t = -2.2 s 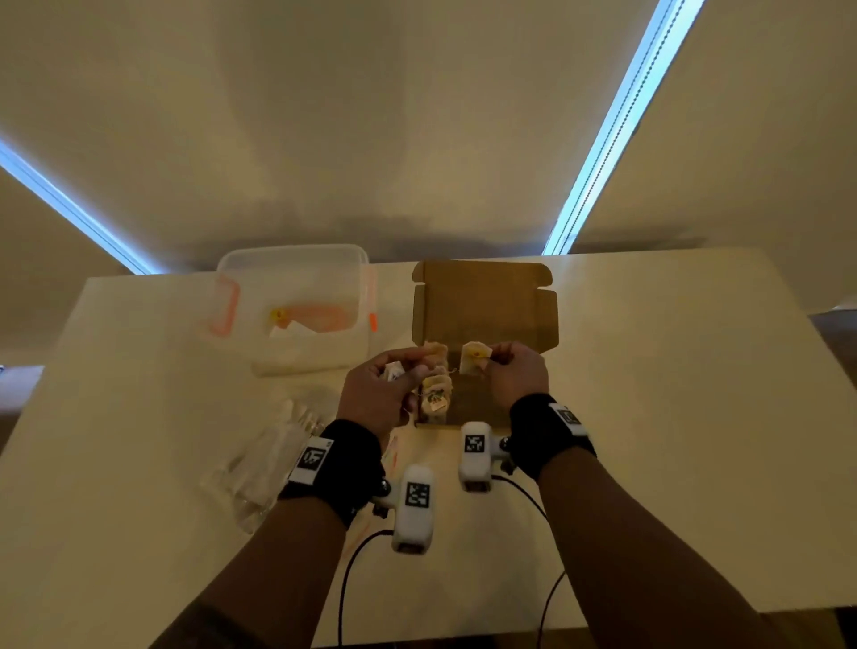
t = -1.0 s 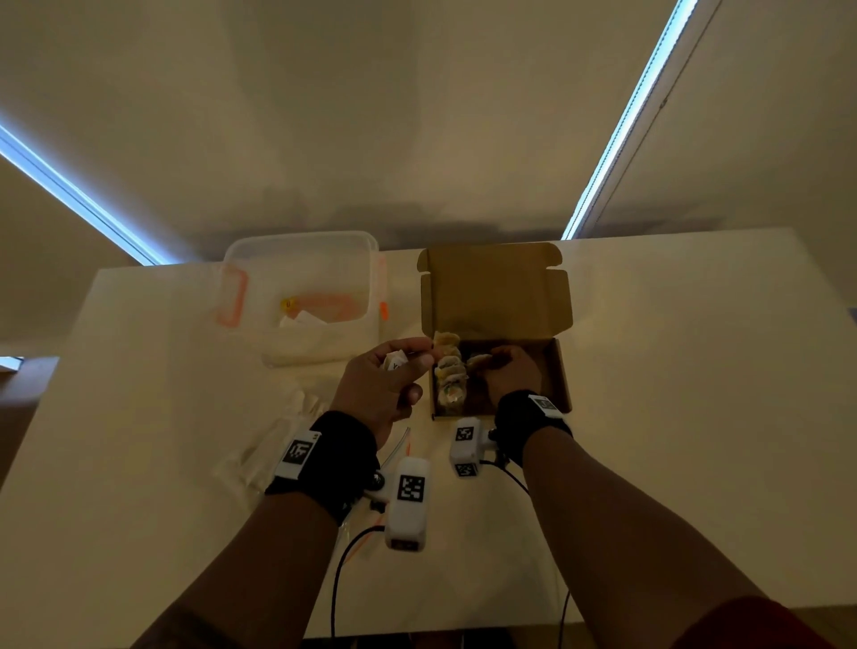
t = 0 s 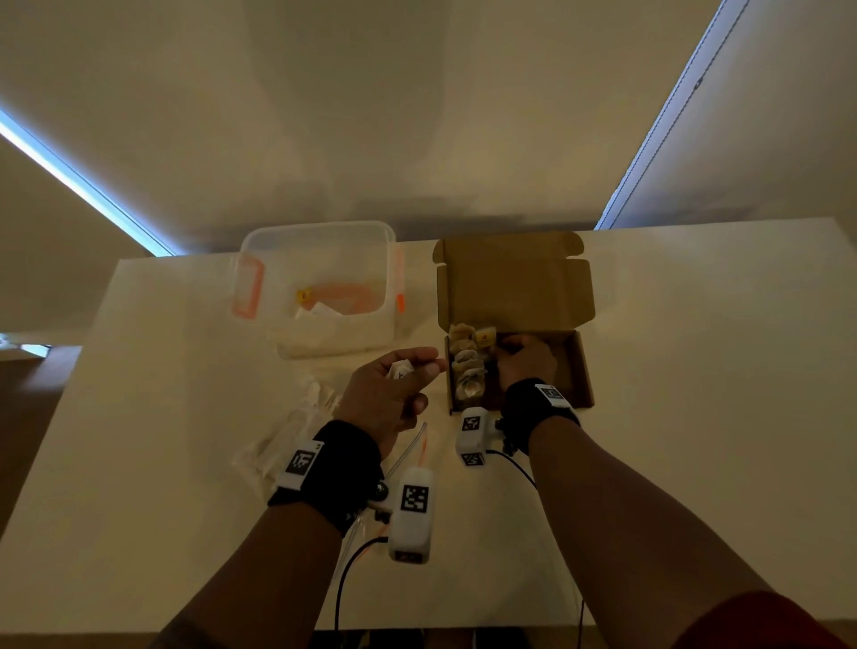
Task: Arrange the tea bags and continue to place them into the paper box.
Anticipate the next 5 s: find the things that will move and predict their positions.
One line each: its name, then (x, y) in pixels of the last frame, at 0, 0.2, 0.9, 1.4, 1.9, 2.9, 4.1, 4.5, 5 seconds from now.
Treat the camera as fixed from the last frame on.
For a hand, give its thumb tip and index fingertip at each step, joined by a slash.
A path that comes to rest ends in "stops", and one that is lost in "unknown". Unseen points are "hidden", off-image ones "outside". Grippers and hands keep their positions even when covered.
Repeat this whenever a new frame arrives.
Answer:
brown tea bag with white YATE tag: (400, 369) (400, 369) (417, 336) (429, 97) outside outside outside hidden outside
left hand: (433, 371)/(434, 359) (431, 370)/(432, 357) (386, 277)/(441, 310) outside/(495, 46) outside outside outside unknown
right hand: (496, 344)/(502, 340) (497, 345)/(502, 339) (493, 293)/(492, 300) (446, 25)/(451, 24) outside unknown

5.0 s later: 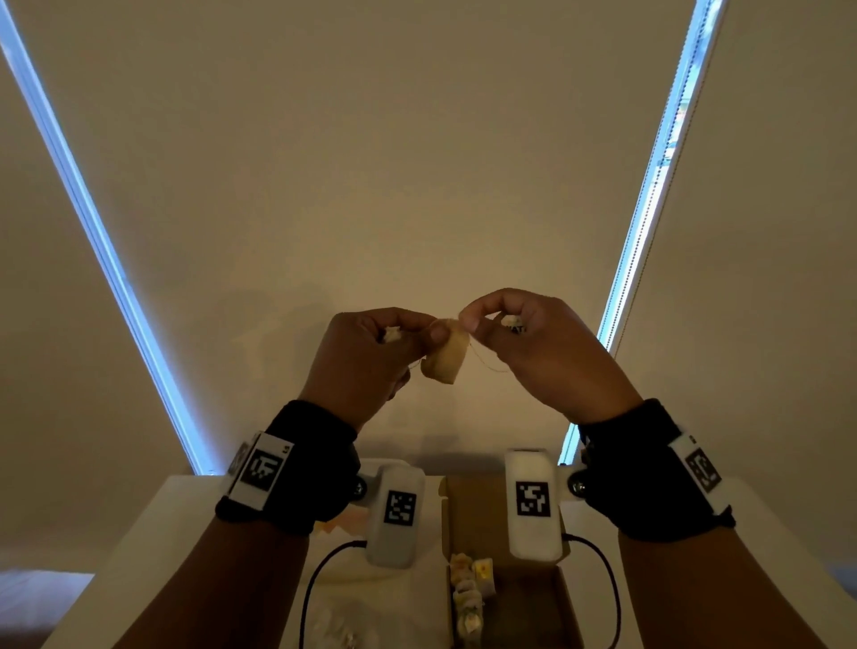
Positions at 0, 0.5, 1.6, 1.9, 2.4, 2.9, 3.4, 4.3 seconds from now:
brown tea bag with white YATE tag: (446, 352) (436, 376) (454, 252) (461, 277) (447, 325) (445, 319) (450, 312) (489, 303)
pale greenish tea bag: (392, 335) (401, 349) hidden hidden (410, 301) (407, 300) (419, 303) (439, 309)
left hand: (436, 325)/(441, 328) (436, 344)/(437, 349) (434, 233)/(444, 242) (450, 246)/(458, 263) (447, 290)/(449, 297) (438, 283)/(450, 296) (435, 269)/(444, 308) (427, 264)/(452, 292)
right hand: (466, 313)/(461, 322) (545, 250)/(528, 227) (463, 383)/(452, 383) (467, 355)/(456, 358) (494, 284)/(493, 287) (450, 308)/(448, 306) (457, 305)/(463, 303) (450, 301)/(449, 305)

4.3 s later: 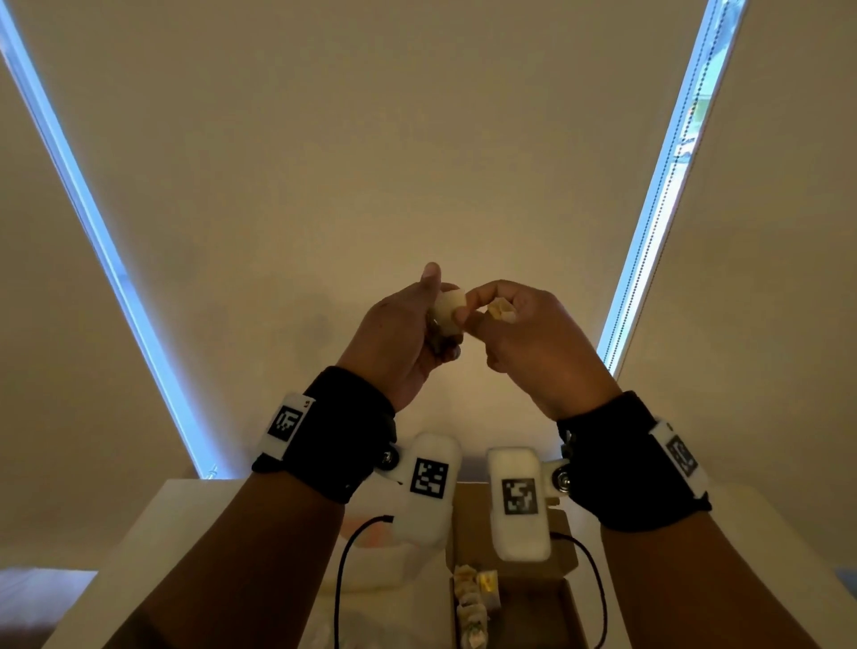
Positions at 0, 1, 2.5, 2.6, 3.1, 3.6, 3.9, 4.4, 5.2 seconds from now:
brown tea bag with white YATE tag: (501, 310) (523, 279) hidden hidden hidden hidden hidden (502, 304) (464, 312)
pale greenish tea bag: (447, 316) (471, 317) (437, 289) (439, 289) (441, 309) (459, 325) (448, 322) (440, 314) (431, 315)
left hand: (435, 267)/(461, 298) (460, 289)/(464, 292) (416, 271)/(425, 268) (415, 273)/(426, 272) (437, 281)/(446, 293) (458, 300)/(457, 313) (447, 301)/(440, 321) (434, 291)/(437, 318) (444, 293)/(457, 302)
right hand: (459, 308)/(458, 312) (487, 279)/(477, 290) (460, 348)/(448, 350) (455, 352)/(439, 353) (473, 315)/(451, 330) (472, 285)/(464, 311) (475, 314)/(451, 321) (492, 295)/(480, 274) (457, 303)/(465, 285)

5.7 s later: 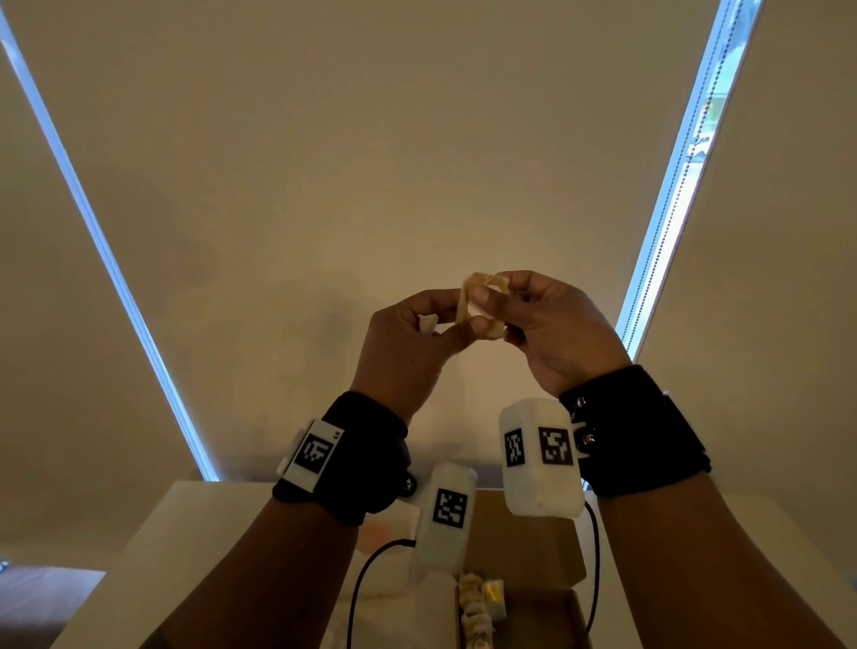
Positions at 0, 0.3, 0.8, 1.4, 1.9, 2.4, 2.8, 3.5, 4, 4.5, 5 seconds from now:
brown tea bag with white YATE tag: (483, 305) (473, 305) (496, 321) (504, 509) (509, 600) (499, 618) stops
pale greenish tea bag: (427, 322) (418, 321) (437, 337) (463, 516) (460, 574) (444, 603) (445, 566) (462, 462) (461, 450) (464, 442) (454, 420)
left hand: (482, 321)/(475, 302) (467, 307)/(466, 305) (482, 323)/(480, 317) (500, 514)/(497, 507) (461, 573)/(473, 569) (448, 581)/(464, 570) (443, 565)/(460, 550) (461, 477)/(460, 460) (438, 431)/(441, 424) (460, 418)/(450, 416) (451, 396)/(457, 394)
right hand: (468, 288)/(475, 283) (474, 298)/(474, 291) (501, 318)/(501, 305) (509, 508)/(512, 499) (522, 603)/(519, 593) (511, 617)/(513, 612) (513, 560)/(512, 554) (473, 470)/(473, 467) (473, 444)/(471, 439) (474, 438)/(476, 422) (464, 431)/(444, 403)

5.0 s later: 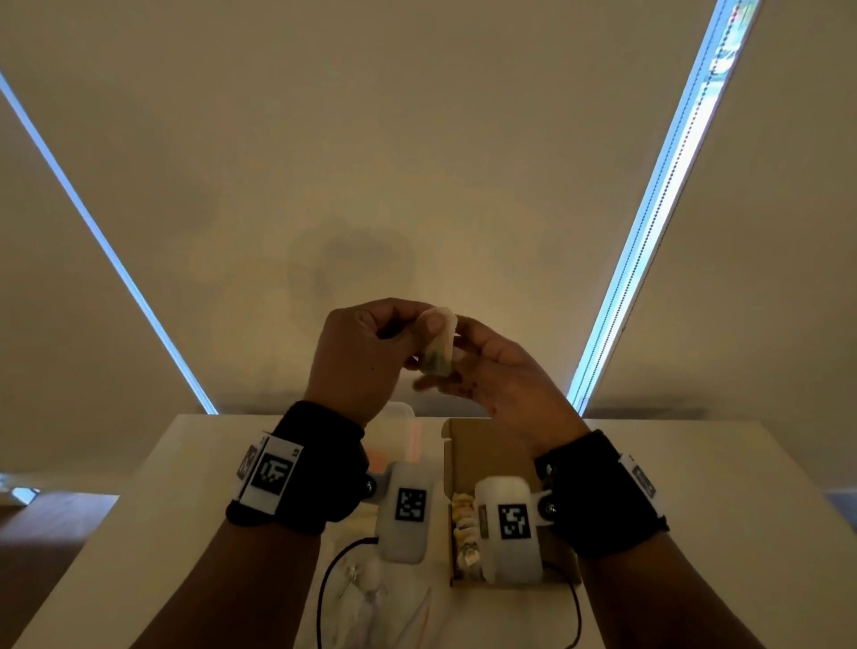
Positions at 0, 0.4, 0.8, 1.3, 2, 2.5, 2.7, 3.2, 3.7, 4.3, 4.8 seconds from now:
pale greenish tea bag: (438, 341) (417, 330) (421, 361) (401, 307) (429, 353) (426, 333) (422, 323) (432, 328) (479, 459) (489, 538) (491, 546)
left hand: (434, 315)/(441, 313) (408, 297)/(415, 298) (421, 331)/(424, 336) (384, 276)/(395, 284) (441, 324)/(434, 328) (419, 309)/(430, 309) (407, 300)/(427, 300) (435, 334)/(442, 312) (493, 462)/(484, 445) (483, 555)/(483, 520) (417, 583)/(418, 549)
right hand: (449, 352)/(429, 324) (438, 364)/(409, 369) (477, 295)/(461, 316) (430, 376)/(405, 398) (444, 307)/(445, 331) (431, 322)/(421, 305) (432, 342)/(425, 309) (450, 330)/(441, 314) (483, 464)/(477, 446) (511, 552)/(493, 530) (495, 560)/(482, 546)

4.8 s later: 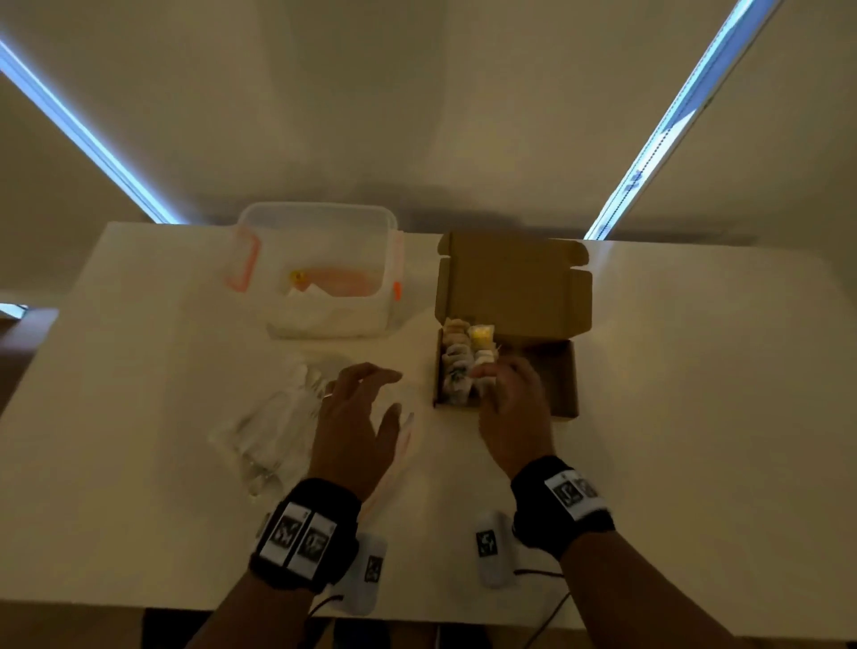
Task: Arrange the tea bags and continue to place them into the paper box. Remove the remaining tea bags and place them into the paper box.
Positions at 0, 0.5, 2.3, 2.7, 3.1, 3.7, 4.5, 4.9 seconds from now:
clear plastic zip bag: (284, 432) (314, 431) (297, 409) (283, 436) (251, 431) stops
tangled bunch of tea bags: hidden hidden hidden (297, 427) (307, 363) (383, 116) outside outside
left hand: (395, 410)/(397, 377) (361, 527)/(337, 461) (257, 448)/(277, 407) (256, 426)/(276, 379) (253, 284)/(280, 293) outside outside outside
right hand: (487, 389)/(473, 375) (380, 478)/(364, 482) (288, 441)/(285, 421) (320, 418)/(293, 407) (322, 352)/(292, 322) (373, 28)/outside outside unknown

